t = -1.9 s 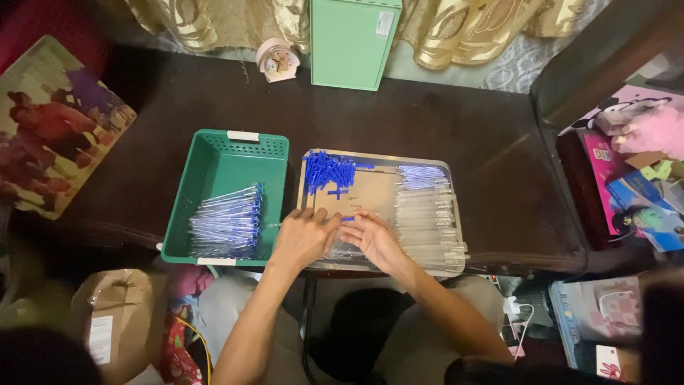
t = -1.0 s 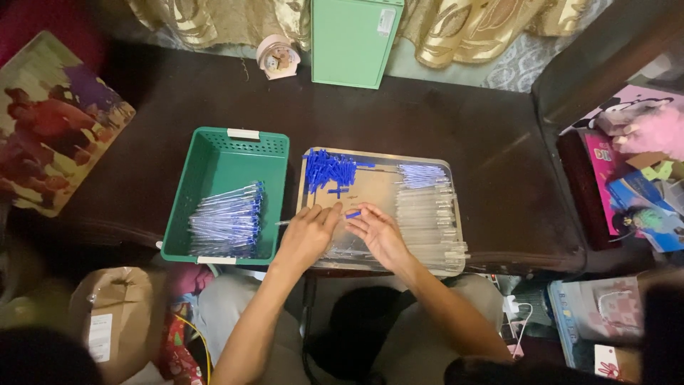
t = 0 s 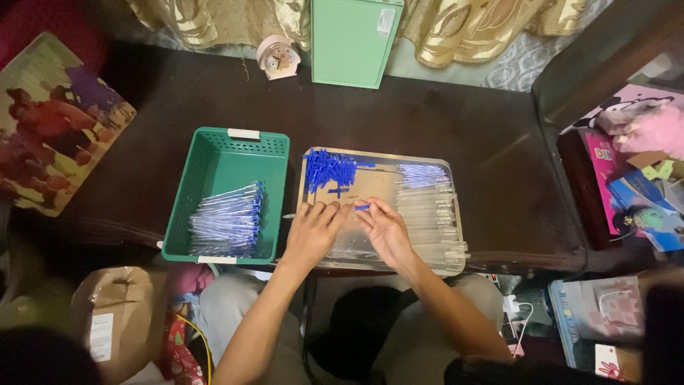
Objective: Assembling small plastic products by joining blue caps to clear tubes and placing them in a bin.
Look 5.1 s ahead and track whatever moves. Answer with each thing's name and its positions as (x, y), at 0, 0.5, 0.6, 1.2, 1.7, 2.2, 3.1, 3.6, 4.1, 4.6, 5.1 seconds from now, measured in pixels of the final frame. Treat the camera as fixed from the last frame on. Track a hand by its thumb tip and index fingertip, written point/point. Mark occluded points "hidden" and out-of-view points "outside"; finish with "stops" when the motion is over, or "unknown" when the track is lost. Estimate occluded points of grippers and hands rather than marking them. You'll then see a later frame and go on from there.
clear pen barrel: (317, 213) (319, 216) (320, 215) (322, 218) (263, 190) (232, 203) hidden hidden hidden hidden hidden
blue pen cap: (362, 207) (356, 211) (354, 211) (351, 215) (293, 188) (260, 200) hidden hidden hidden hidden hidden
left hand: (340, 215)/(347, 207) (343, 213)/(347, 207) (343, 214)/(345, 206) (349, 217)/(346, 209) (289, 193)/(291, 194) (249, 206)/(258, 203) (238, 224)/(247, 207) (368, 219)/(376, 216) (424, 216)/(422, 209) (420, 215)/(420, 209) (418, 213)/(419, 209)
right hand: (374, 204)/(370, 199) (366, 210)/(359, 202) (366, 211)/(360, 203) (361, 215)/(355, 203) (374, 205)/(372, 188) (415, 181)/(408, 174) (421, 180)/(416, 175) (426, 177)/(421, 171) (437, 176)/(432, 169) stops

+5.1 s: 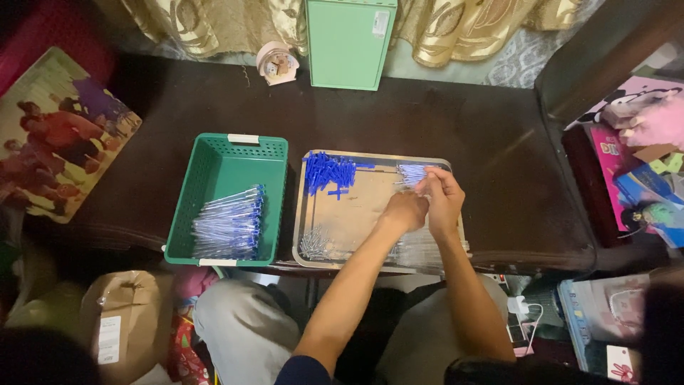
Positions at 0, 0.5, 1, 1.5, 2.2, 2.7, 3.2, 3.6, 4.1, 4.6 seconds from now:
clear pen barrel: hidden (368, 200) (331, 211) (321, 204) (326, 208) (327, 210) (328, 211) (328, 211) (328, 212) (331, 217)
left hand: (418, 215)/(419, 211) (362, 214)/(378, 200) (337, 212)/(340, 210) (326, 206)/(329, 198) (330, 210)/(335, 202) (331, 213)/(338, 205) (331, 214)/(337, 207) (331, 214)/(338, 208) (333, 214)/(339, 207) (337, 218)/(347, 209)
right hand: (432, 175)/(426, 170) (430, 176)/(425, 171) (411, 183)/(406, 178) (391, 231)/(391, 218) (383, 234)/(382, 224) (385, 237)/(385, 227) (389, 239)/(388, 226) (386, 238)/(385, 229) (377, 243)/(378, 239) (372, 239)/(367, 242)

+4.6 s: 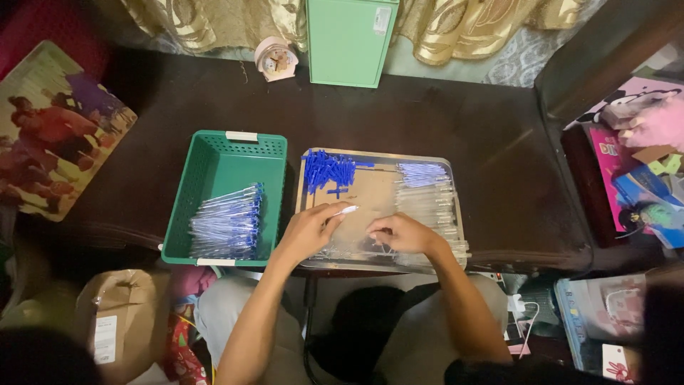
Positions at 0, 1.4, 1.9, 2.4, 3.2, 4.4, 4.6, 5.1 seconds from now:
small metal spring: (370, 235) (367, 215) (368, 216) hidden hidden hidden hidden hidden
left hand: (341, 216)/(351, 207) (354, 226)/(364, 215) (357, 226)/(365, 218) (353, 224)/(364, 209) (352, 220)/(359, 211) stops
right hand: (376, 237)/(370, 240) (369, 215)/(368, 209) (370, 217)/(370, 214) (422, 178)/(421, 170) (425, 175)/(423, 173) (379, 213)/(373, 207) (380, 215)/(374, 209) (384, 216)/(378, 198)

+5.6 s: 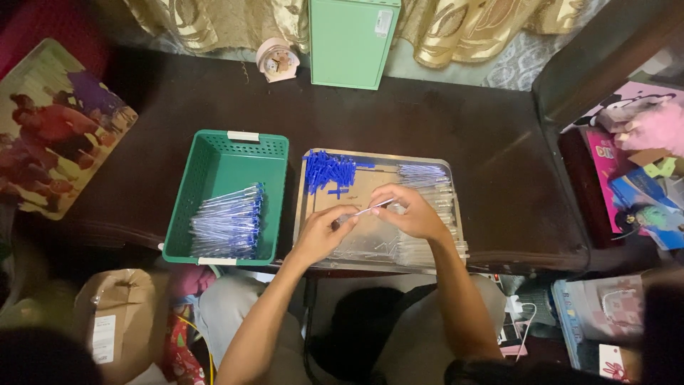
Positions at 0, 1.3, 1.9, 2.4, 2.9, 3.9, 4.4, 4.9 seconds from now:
clear pen barrel: (337, 221) (323, 213) (324, 214) (333, 220) stops
blue pen cap: (364, 166) (367, 165) (373, 168) (377, 193) (372, 204) (365, 211) (354, 216) (351, 218)
left hand: (354, 221)/(359, 214) (338, 205)/(346, 203) (341, 208)/(343, 203) (347, 216)/(351, 208) (356, 221)/(355, 215) (357, 219)/(355, 215) (357, 221)/(351, 217) (352, 223)/(348, 219)
right hand: (375, 214)/(370, 197) (373, 172)/(372, 165) (376, 174)/(381, 172) (377, 194)/(380, 192) (371, 205)/(376, 200) (360, 216)/(363, 197) (358, 217)/(351, 202) (353, 224)/(349, 205)

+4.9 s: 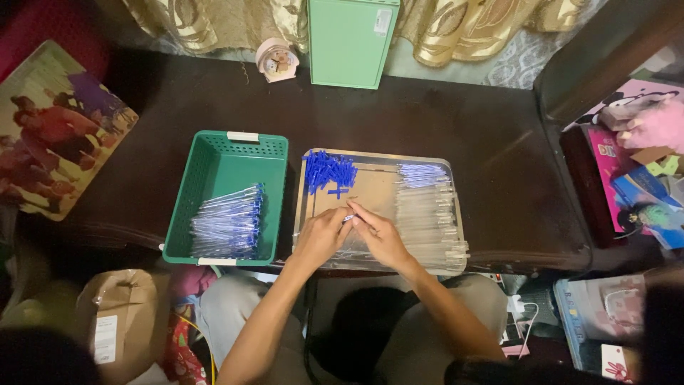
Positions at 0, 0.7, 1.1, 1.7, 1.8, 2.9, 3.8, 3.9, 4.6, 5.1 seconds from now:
clear pen barrel: (333, 224) (235, 201) (226, 202) hidden hidden hidden hidden hidden hidden hidden
blue pen cap: (351, 217) (260, 194) hidden hidden hidden hidden hidden hidden hidden hidden
clear pen barrel: hidden hidden hidden hidden hidden hidden hidden (407, 224) (337, 199) (323, 204)
left hand: (352, 221)/(348, 218) (252, 204)/(258, 200) (238, 216)/(253, 208) (230, 216)/(244, 210) (228, 217)/(243, 211) (424, 237)/(422, 222) (427, 234)/(421, 228) (423, 229)/(418, 224) (332, 209)/(346, 197) (330, 208)/(334, 201)
right hand: (353, 223)/(349, 203) (369, 209)/(365, 197) (380, 202)/(376, 194) (394, 194)/(391, 186) (396, 193)/(394, 185) (441, 175)/(441, 169) (438, 175)/(438, 170) (441, 175)/(441, 170) (400, 223)/(395, 212) (386, 253)/(385, 241)

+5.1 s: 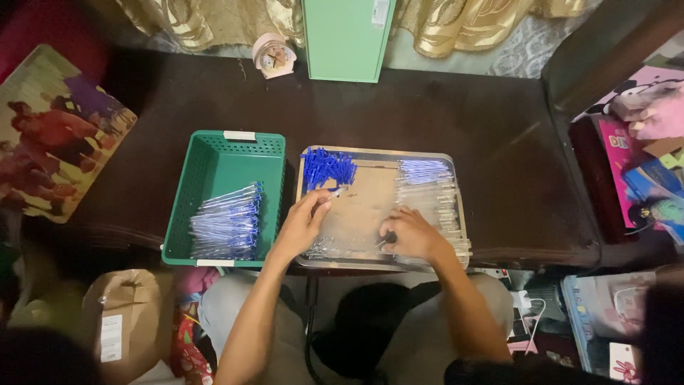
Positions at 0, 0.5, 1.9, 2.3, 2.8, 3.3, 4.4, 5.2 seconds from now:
clear pen barrel: (323, 202) (335, 210) (342, 217) (342, 217) (337, 216) stops
thin ink refill: hidden hidden hidden hidden hidden hidden (394, 193) (379, 205)
small metal spring: hidden (376, 239) (368, 209) hidden hidden hidden hidden hidden
left hand: (330, 206)/(334, 198) (344, 213)/(351, 200) (351, 222)/(359, 211) (350, 221)/(356, 211) (346, 218)/(356, 207) (344, 217)/(354, 206) (345, 218)/(354, 206) (350, 221)/(357, 211)
right hand: (388, 250)/(386, 238) (378, 245)/(380, 240) (376, 210)/(367, 206) (389, 192)/(382, 187) (426, 164)/(423, 158) (425, 168)/(424, 166) (395, 197)/(392, 191) (379, 210)/(376, 204)

